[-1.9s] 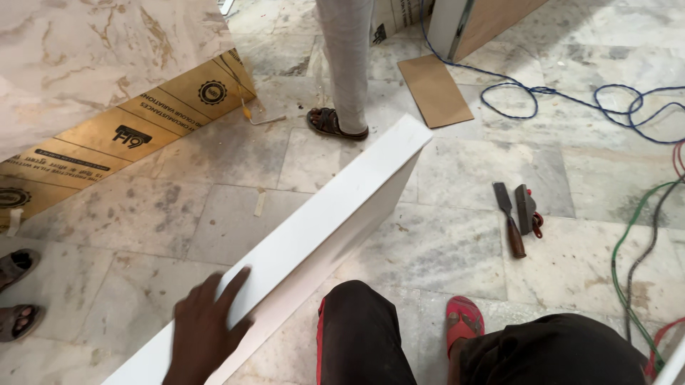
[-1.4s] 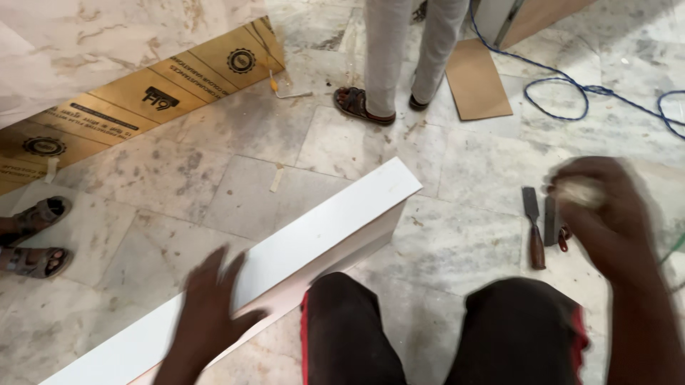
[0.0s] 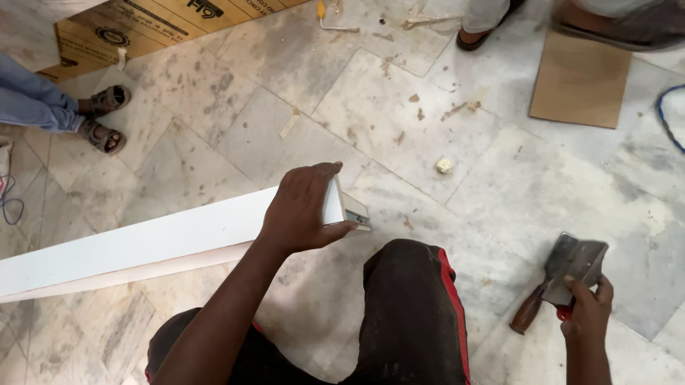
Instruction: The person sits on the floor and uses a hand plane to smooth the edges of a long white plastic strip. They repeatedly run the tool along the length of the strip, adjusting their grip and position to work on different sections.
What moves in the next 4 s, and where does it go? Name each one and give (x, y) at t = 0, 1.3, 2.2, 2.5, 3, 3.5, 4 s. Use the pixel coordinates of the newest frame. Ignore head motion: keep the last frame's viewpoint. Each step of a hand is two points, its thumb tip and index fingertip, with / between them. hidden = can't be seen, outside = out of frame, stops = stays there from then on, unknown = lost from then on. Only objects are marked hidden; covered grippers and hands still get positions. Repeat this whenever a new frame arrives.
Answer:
long white laminated panel: (171, 241) (175, 245) (172, 245) (170, 246) (168, 251) stops
metal hand plane with red knob: (573, 273) (319, 230) (300, 205) (300, 197) (295, 190) (301, 198) (316, 203)
left hand: (353, 225)/(338, 166) (342, 183)/(337, 190) (343, 183)/(339, 190) (342, 184)/(338, 192) (342, 186)/(339, 193) (343, 186)/(341, 193) (347, 185)/(345, 183)
right hand: (569, 277)/(589, 268) (387, 223)/(389, 204) (373, 196)/(378, 181) (372, 188)/(375, 174) (368, 177)/(369, 163) (371, 182)/(371, 168) (379, 187)/(379, 173)

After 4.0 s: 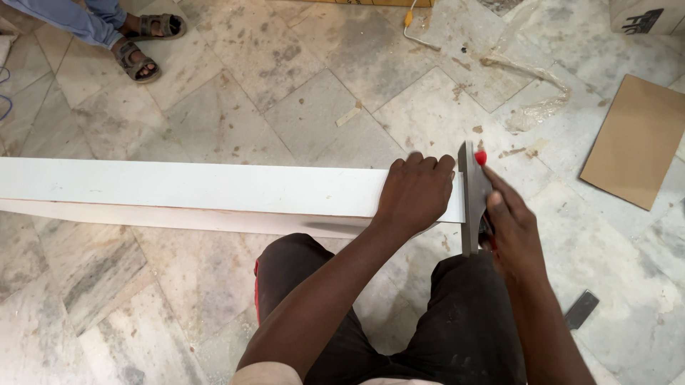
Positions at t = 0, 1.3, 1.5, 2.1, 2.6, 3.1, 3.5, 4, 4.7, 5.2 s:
metal hand plane with red knob: (473, 199) (481, 240) (478, 221) (478, 218) (478, 211) (479, 236) (476, 231) (473, 197) (479, 226) (478, 188)
right hand: (492, 191)/(483, 174) (500, 228)/(490, 208) (498, 223)/(488, 204) (498, 219)/(488, 198) (497, 214)/(486, 194) (497, 217)/(487, 198) (494, 210)/(484, 191) (492, 197)/(482, 178) (495, 211)/(484, 191) (498, 189)/(487, 172)

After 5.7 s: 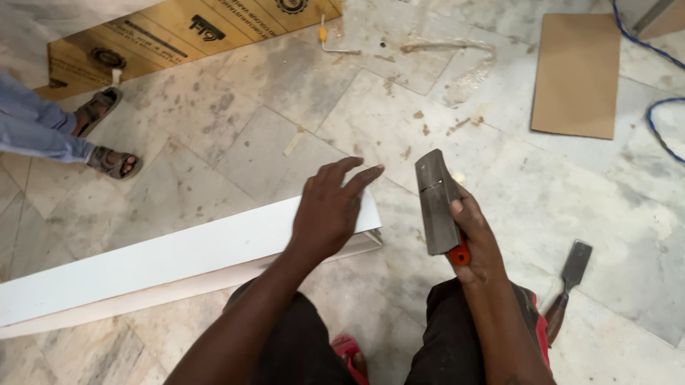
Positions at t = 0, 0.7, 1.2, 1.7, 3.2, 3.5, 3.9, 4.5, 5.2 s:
long white laminated panel: (193, 260) (215, 221) (202, 239) (158, 330) outside outside outside outside outside
metal hand plane with red knob: (438, 204) (474, 202) (483, 216) (498, 321) (380, 250) (385, 255) (384, 258) (383, 246) (389, 255)
left hand: (356, 198)/(377, 173) (375, 165)/(376, 149) (411, 213)/(410, 174) (436, 268)/(450, 267) (356, 275)/(351, 281) (355, 273)/(351, 280) (355, 275)/(351, 283) (359, 273)/(355, 280) (360, 270)/(355, 277)
right hand: (457, 202)/(442, 181) (503, 201)/(456, 183) (459, 240)/(479, 185) (501, 325)/(494, 266) (383, 234)/(375, 215) (385, 235)/(378, 216) (383, 239)/(377, 219) (386, 236)/(381, 218) (395, 248)/(390, 230)

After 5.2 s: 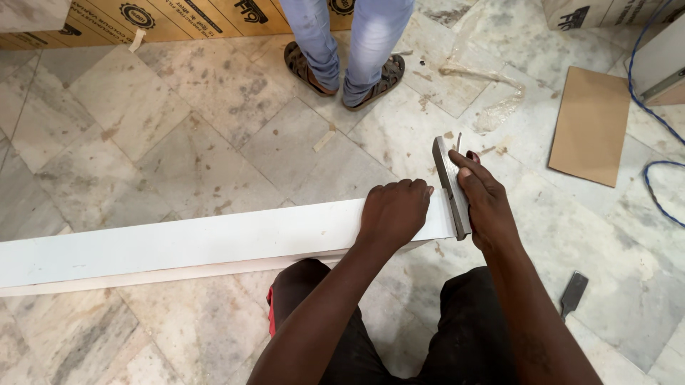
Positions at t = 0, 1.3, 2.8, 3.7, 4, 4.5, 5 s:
long white laminated panel: (225, 242) (227, 239) (167, 274) (230, 245) (275, 252) (411, 260) (456, 227)
metal hand plane with red knob: (453, 187) (465, 223) (491, 251) (519, 306) (567, 313) (627, 312) (624, 314)
left hand: (430, 192)/(417, 200) (433, 187)/(420, 196) (387, 239)/(376, 177) (252, 267)/(256, 203) (312, 267)/(312, 203) (533, 254)/(536, 182) (357, 241)/(345, 175)
right hand: (466, 179)/(456, 167) (474, 201)/(462, 185) (499, 259)/(486, 224) (517, 312)/(530, 261) (564, 323)/(585, 267) (626, 323)/(649, 274) (643, 320)/(660, 271)

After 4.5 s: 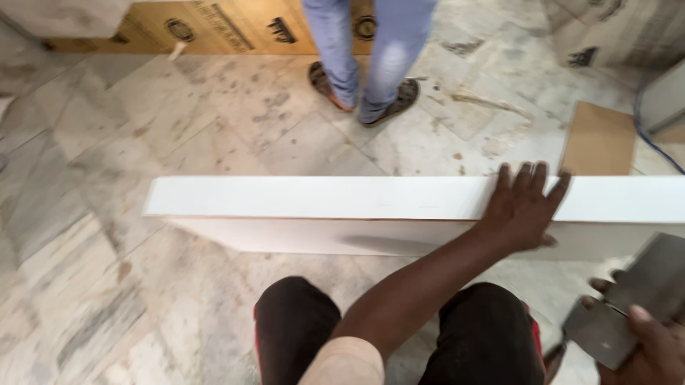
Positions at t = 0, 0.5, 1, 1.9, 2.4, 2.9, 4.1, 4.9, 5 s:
long white laminated panel: (428, 209) (473, 189) (576, 201) outside outside outside (618, 284) (557, 259) (528, 262)
metal hand plane with red knob: (626, 299) (624, 304) (611, 318) (658, 349) (623, 297) (552, 230) outside (209, 350) (209, 336)
left hand: (545, 242)/(559, 172) (381, 197)/(382, 137) (469, 227)/(460, 157) (619, 223)/(592, 146) (636, 236)/(627, 180) (571, 183)/(555, 198) (360, 308)/(368, 328) (337, 286)/(319, 292) (316, 264)/(302, 266)
right hand: (623, 306)/(655, 269) (641, 307)/(668, 270) (627, 324)/(658, 291) outside (664, 309)/outside (591, 233)/(623, 253) outside (179, 355)/(180, 383) (178, 346)/(174, 377)

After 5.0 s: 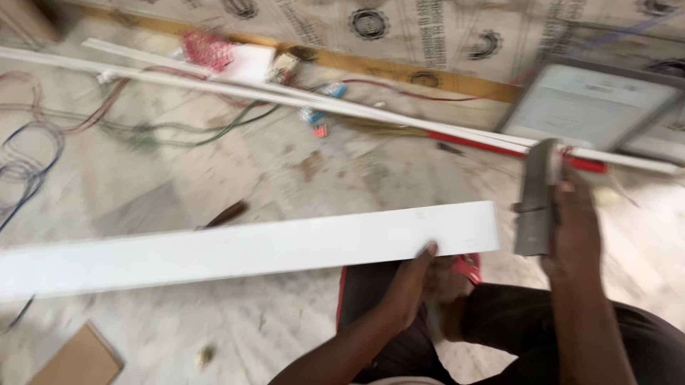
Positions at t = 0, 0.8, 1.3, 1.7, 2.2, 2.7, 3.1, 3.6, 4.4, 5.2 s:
long white laminated panel: (252, 250) (287, 254) (264, 260) (269, 257) (268, 255) (305, 243) (328, 259) (315, 250) (275, 247) (266, 247)
metal hand plane with red knob: (537, 197) (508, 209) (489, 175) (493, 175) (491, 180) (492, 171) (500, 171) (485, 171) (489, 165) (488, 163)
left hand: (441, 257)/(454, 259) (482, 202)/(478, 198) (478, 203)/(479, 196) (477, 200)/(480, 194) (482, 205)/(480, 190) (478, 239)/(478, 179) (474, 236)/(470, 179) (476, 235)/(474, 179) (473, 237)/(472, 182) (471, 238)/(472, 185)
right hand: (566, 186)/(561, 165) (524, 201)/(509, 175) (504, 163)/(490, 142) (509, 164)/(495, 142) (509, 168)/(495, 146) (508, 158)/(494, 138) (520, 156)/(502, 137) (502, 157)/(486, 137) stops

